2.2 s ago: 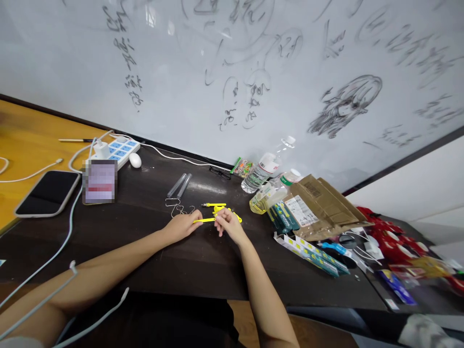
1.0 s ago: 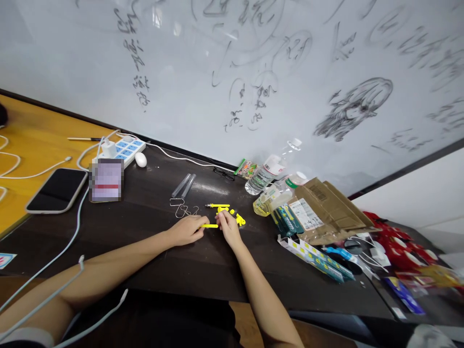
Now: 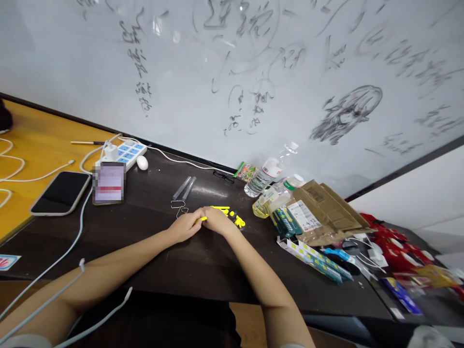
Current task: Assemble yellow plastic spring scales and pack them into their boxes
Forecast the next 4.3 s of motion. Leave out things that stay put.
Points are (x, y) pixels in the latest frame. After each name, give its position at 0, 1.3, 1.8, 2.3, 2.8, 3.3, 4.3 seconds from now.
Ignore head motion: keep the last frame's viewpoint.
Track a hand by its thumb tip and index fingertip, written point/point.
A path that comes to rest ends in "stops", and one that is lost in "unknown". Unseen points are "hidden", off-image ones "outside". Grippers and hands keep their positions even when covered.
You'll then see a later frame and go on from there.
left hand: (200, 221)/(204, 221) (208, 229)/(216, 222) (208, 230)/(216, 222) (207, 226)/(213, 219) (206, 223)/(205, 222) (206, 223)/(205, 224) (203, 221)/(209, 220)
right hand: (203, 219)/(201, 219) (222, 220)/(219, 222) (223, 219)/(220, 221) (221, 220)/(218, 220) (211, 222)/(212, 220) stops

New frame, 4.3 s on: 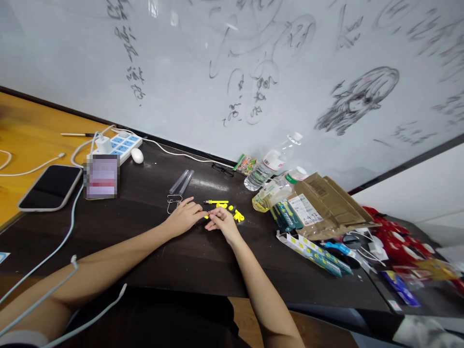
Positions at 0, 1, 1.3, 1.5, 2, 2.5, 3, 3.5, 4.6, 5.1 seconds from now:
yellow plastic strap with metal clasp: (207, 217) (204, 200) (197, 202) (196, 202) (193, 209) (192, 208) (192, 209) (194, 211) (197, 212) (193, 231)
left hand: (200, 216)/(207, 215) (198, 210)/(200, 202) (200, 208)/(197, 211) (201, 210)/(199, 213) (198, 201)/(192, 203) (201, 204)/(195, 210) (202, 205)/(197, 211) (203, 208)/(198, 214) (206, 218)/(203, 212) (209, 221)/(204, 226)
right hand: (210, 215)/(212, 215) (212, 211)/(211, 215) (205, 214)/(205, 218) (203, 216)/(203, 220) (201, 218)/(202, 222) (205, 216)/(209, 219) (210, 212)/(212, 221) (208, 213)/(202, 217) (210, 215)/(212, 216) (208, 225)/(209, 221)

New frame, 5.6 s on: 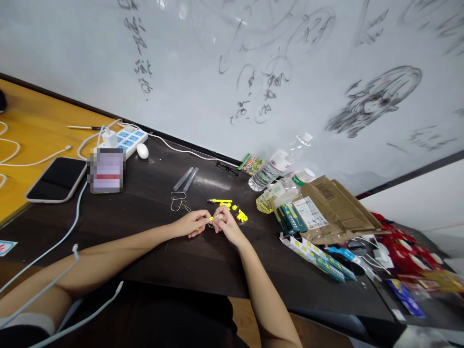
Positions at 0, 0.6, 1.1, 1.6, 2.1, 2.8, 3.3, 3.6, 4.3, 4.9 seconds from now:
right hand: (214, 219)/(217, 216) (214, 219)/(215, 222) stops

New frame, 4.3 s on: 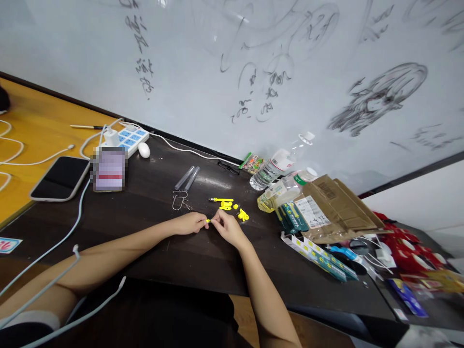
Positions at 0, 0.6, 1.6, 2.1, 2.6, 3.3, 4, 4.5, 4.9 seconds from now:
left hand: (206, 222)/(207, 229) (205, 219)/(206, 221) (207, 220)/(206, 225) (206, 218)/(207, 225) (205, 220)/(204, 223) (206, 221)/(204, 221) (206, 219)/(205, 221) (210, 216)/(206, 219) (212, 214)/(206, 220)
right hand: (213, 221)/(215, 224) (213, 219)/(214, 222) (214, 220)/(214, 223) (212, 219)/(212, 222) (211, 219)/(211, 223) (211, 218)/(212, 222) (210, 217)/(211, 221) (212, 216)/(212, 220) (211, 217)/(211, 212)

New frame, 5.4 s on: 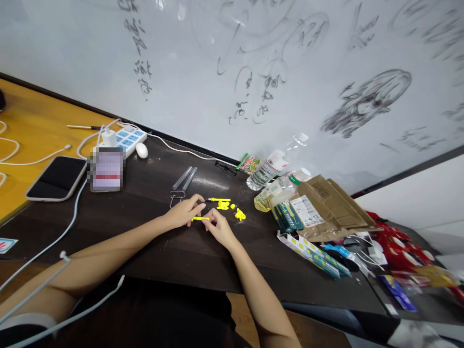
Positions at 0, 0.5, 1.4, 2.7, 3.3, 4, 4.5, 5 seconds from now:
yellow plastic strap with metal clasp: (200, 218) (204, 202) (203, 213) hidden hidden (180, 236) stops
left hand: (204, 206)/(205, 204) (205, 201)/(205, 197) (206, 211)/(207, 215) (204, 213)/(208, 212) (206, 215)/(207, 216) stops
right hand: (203, 220)/(206, 221) (212, 210)/(215, 213) (211, 213)/(210, 211) (233, 207)/(230, 206) (209, 215)/(211, 214) (221, 212)/(219, 211) (217, 209)/(217, 211) (219, 207)/(217, 211)

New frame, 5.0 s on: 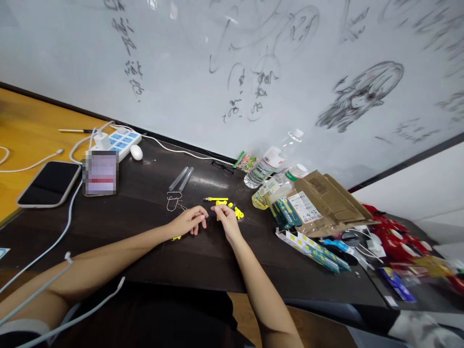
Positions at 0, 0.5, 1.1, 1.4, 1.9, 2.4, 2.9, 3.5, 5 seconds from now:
yellow plastic strap with metal clasp: (178, 238) (179, 236) (180, 236) (180, 237) (180, 236) (186, 230) (184, 232) stops
flat yellow plastic piece: (217, 207) (213, 209) (211, 215) (211, 215) (211, 215) (211, 216) (211, 218) (209, 219) (211, 215)
right hand: (216, 207)/(214, 211) (213, 211)/(219, 213) (210, 218)/(211, 216) (210, 218)/(209, 215) (208, 217)/(206, 216) (208, 216)/(208, 217) (207, 219)/(207, 221) (206, 219)/(205, 222) (203, 216)/(205, 218)

